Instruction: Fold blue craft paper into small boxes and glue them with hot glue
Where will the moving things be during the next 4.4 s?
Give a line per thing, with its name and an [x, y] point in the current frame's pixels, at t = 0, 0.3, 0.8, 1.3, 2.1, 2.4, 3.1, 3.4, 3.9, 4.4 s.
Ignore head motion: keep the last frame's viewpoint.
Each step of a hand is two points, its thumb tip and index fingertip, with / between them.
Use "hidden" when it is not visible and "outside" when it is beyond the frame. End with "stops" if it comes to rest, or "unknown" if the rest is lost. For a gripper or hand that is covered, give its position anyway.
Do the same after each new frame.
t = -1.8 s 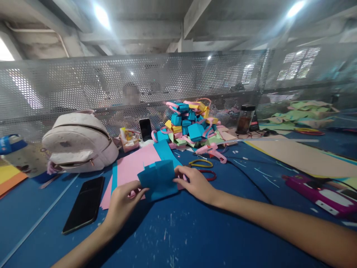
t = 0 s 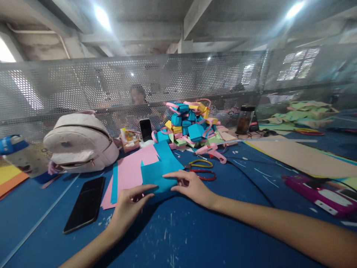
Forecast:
left hand: [154, 193]/[156, 186] [153, 193]/[153, 184] [154, 196]/[154, 188] [154, 197]/[152, 191] [161, 196]/[161, 191] [161, 196]/[161, 192] [162, 195]/[162, 195] [162, 195]/[161, 196] [162, 195]/[162, 197] [158, 197]/[160, 194]
right hand: [170, 189]/[163, 176] [170, 191]/[164, 177] [171, 192]/[167, 184] [171, 191]/[170, 188] [166, 195]/[165, 191] [166, 196]/[166, 191] [166, 196]/[165, 192] [165, 197]/[165, 193] [166, 197]/[165, 193] [168, 195]/[166, 191]

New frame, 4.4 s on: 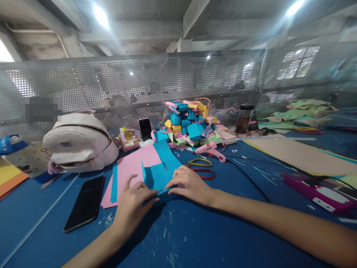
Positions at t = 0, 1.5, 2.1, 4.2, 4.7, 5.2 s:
left hand: [158, 195]/[160, 193] [160, 195]/[159, 202] [157, 195]/[156, 202] unknown
right hand: [168, 193]/[166, 190] [165, 195]/[165, 195] [167, 194]/[170, 194] [172, 189]/[173, 188] [172, 191]/[171, 188] [176, 218]/[165, 222]

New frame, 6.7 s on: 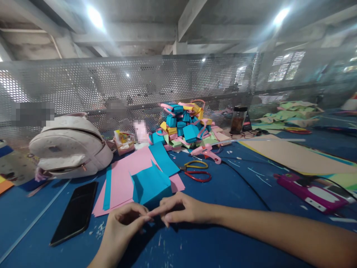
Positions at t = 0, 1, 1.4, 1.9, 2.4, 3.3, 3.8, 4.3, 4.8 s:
left hand: [151, 214]/[148, 220] [153, 216]/[157, 218] [151, 213]/[154, 220] [147, 205]/[154, 200] [154, 200]/[154, 207] [147, 213]/[152, 203] [148, 212]/[148, 202] stops
right hand: [164, 221]/[148, 214] [164, 221]/[148, 214] [164, 211]/[157, 221] [163, 193]/[161, 192] [163, 200]/[163, 198] [165, 202]/[162, 198] [162, 205]/[162, 196] [166, 206]/[163, 198] [169, 206]/[162, 196]

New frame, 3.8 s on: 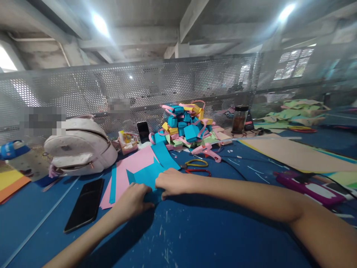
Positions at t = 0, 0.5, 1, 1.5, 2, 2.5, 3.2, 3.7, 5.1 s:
partly folded blue paper box: [148, 180] [148, 183] [148, 182] [151, 182] [153, 181] [153, 180] [153, 181] [154, 185] [154, 187]
left hand: [150, 204]/[150, 196] [150, 206]/[151, 196] [148, 205]/[151, 194] [147, 205]/[148, 197] [157, 198]/[155, 195] [153, 194]/[153, 192] [153, 192]/[151, 199] [156, 195]/[151, 204] [149, 211]/[151, 202]
right hand: [163, 197]/[162, 190] [166, 198]/[163, 191] [169, 199]/[163, 190] [169, 200]/[166, 191] [156, 197]/[161, 195] [158, 188]/[157, 192] [158, 190]/[157, 192] [161, 193]/[162, 195] [171, 206]/[167, 198]

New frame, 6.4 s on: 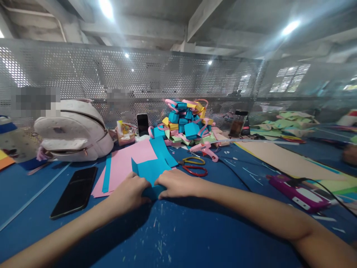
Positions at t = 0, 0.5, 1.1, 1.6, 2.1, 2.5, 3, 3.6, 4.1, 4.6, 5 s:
partly folded blue paper box: [151, 175] [150, 173] [149, 171] [154, 172] [156, 158] [157, 169] [158, 170] [156, 160] [157, 162] [153, 166] [154, 162]
left hand: [146, 199]/[149, 190] [144, 197]/[147, 192] [141, 197]/[147, 189] [140, 189]/[149, 182] [149, 160]/[153, 142] [152, 167]/[162, 152] [151, 164]/[163, 154] [160, 172]/[143, 143] [160, 183]/[142, 137] [132, 146]/[131, 128] [135, 143]/[143, 139]
right hand: [160, 200]/[159, 190] [160, 197]/[160, 189] [166, 192]/[166, 187] [168, 190]/[166, 183] [157, 168]/[170, 168] [154, 167]/[169, 174] [151, 165]/[170, 170] [156, 152]/[170, 157] [157, 150]/[165, 158] [174, 127]/[166, 131] [157, 160]/[154, 157]

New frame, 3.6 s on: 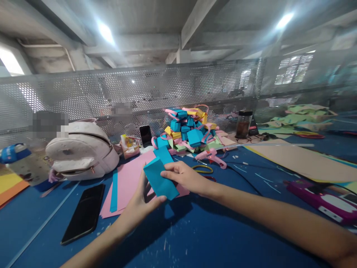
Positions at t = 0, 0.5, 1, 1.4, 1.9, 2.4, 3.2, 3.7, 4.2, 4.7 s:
partly folded blue paper box: [160, 179] [161, 184] [158, 186] [158, 183] [160, 173] [162, 185] [145, 166] [150, 169] [148, 173] [147, 171]
left hand: [165, 192]/[147, 161] [165, 205]/[143, 160] [135, 169]/[133, 148] [138, 165]/[146, 157] [139, 166]/[142, 153] [150, 179]/[154, 179] [137, 177]/[137, 169] [140, 177]/[140, 170] [135, 184]/[135, 171] [142, 181]/[134, 167]
right hand: [158, 174]/[174, 175] [159, 173]/[168, 178] [174, 144]/[167, 148] [160, 182]/[157, 177] [171, 173]/[170, 175] [172, 174]/[171, 181] [156, 184]/[165, 153] [154, 189]/[157, 170] [153, 202]/[157, 172] [163, 174]/[164, 159]

